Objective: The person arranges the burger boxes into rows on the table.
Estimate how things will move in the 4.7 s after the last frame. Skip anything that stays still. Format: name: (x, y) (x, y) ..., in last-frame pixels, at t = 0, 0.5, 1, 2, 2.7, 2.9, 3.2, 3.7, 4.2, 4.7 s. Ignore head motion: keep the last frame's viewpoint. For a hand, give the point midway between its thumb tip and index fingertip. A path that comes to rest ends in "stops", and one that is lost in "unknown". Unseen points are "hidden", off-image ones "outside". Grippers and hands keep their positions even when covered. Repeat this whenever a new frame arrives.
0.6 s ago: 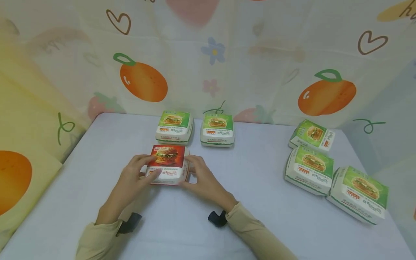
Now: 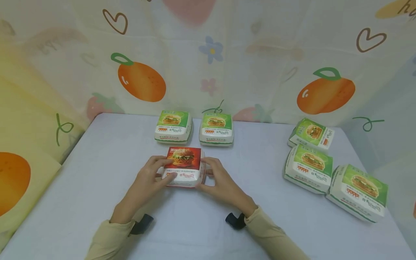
red burger box: (184, 166) (197, 168) (213, 169) (236, 169) (252, 165) (255, 162) (258, 160) (261, 155) (262, 152) (263, 146)
left hand: (172, 169) (186, 171) (200, 173) (223, 174) (236, 171) (239, 168) (241, 165) (244, 160) (244, 157) (246, 150)
right hand: (194, 172) (208, 175) (224, 176) (249, 173) (260, 169) (262, 167) (264, 164) (267, 160) (269, 157) (271, 153)

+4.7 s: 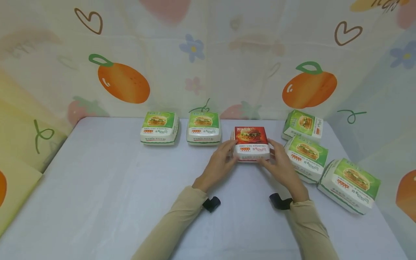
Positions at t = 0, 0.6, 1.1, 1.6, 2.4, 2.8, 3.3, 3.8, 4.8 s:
red burger box: (251, 143) (250, 138) (249, 134) (249, 132) stops
left hand: (234, 148) (237, 143) (236, 138) (234, 137) (234, 139) (234, 138) (234, 139) (233, 139) (245, 143)
right hand: (259, 149) (257, 143) (257, 139) (256, 137) (257, 136) (257, 135) (256, 135) (257, 135) (261, 136)

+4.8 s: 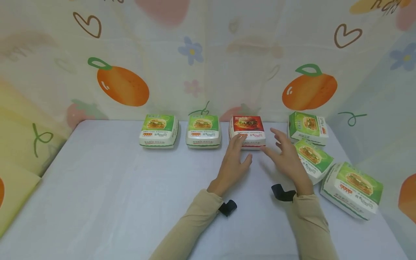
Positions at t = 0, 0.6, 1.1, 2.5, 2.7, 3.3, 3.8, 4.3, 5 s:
green burger box: (311, 160) (311, 160) (304, 161) (295, 165) (292, 166) (286, 169) (275, 173) (261, 175) (245, 173)
left hand: (245, 145) (264, 153) (280, 155) (276, 160) (273, 161) (268, 165) (258, 170) (244, 175) (227, 176)
right hand: (262, 138) (283, 143) (296, 151) (291, 162) (290, 163) (285, 167) (273, 171) (259, 173) (246, 171)

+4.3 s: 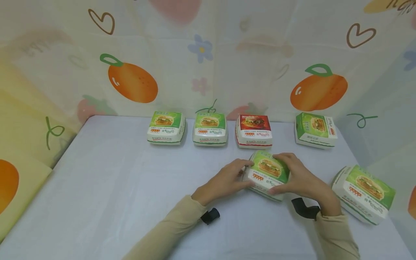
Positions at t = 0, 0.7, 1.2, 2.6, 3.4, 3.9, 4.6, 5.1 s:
green burger box: (267, 174) (251, 171) (239, 172) (212, 172) (192, 168) (180, 167) (162, 166) (154, 166)
left hand: (250, 174) (233, 174) (222, 176) (194, 177) (176, 172) (163, 169) (145, 169) (137, 169)
right hand: (265, 172) (252, 170) (241, 171) (218, 172) (202, 168) (190, 167) (173, 167) (167, 167)

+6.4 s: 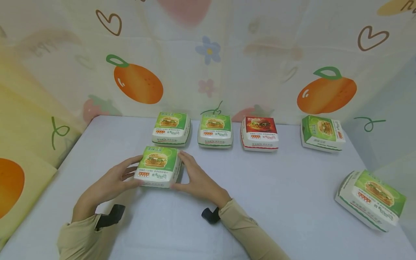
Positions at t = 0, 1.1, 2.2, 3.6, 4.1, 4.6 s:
left hand: (141, 168) (141, 169) (164, 166) (230, 180) (247, 180) (267, 189)
right hand: (170, 168) (171, 170) (201, 168) (257, 171) (288, 169) (313, 171)

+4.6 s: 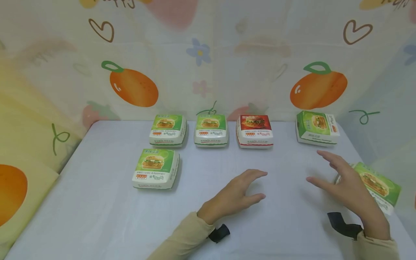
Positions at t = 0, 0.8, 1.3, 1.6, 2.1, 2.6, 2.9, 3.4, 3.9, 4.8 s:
green burger box: (369, 191) (369, 191) (369, 191) (365, 191) (353, 188) (333, 185) (323, 185) (320, 184) (309, 179) (280, 175)
left hand: (261, 184) (282, 187) (285, 182) (291, 182) (301, 183) (304, 183) (302, 184) (299, 182) (288, 178) (261, 175)
right hand: (307, 165) (351, 169) (377, 177) (380, 179) (367, 178) (342, 175) (333, 175) (329, 174) (314, 172) (283, 175)

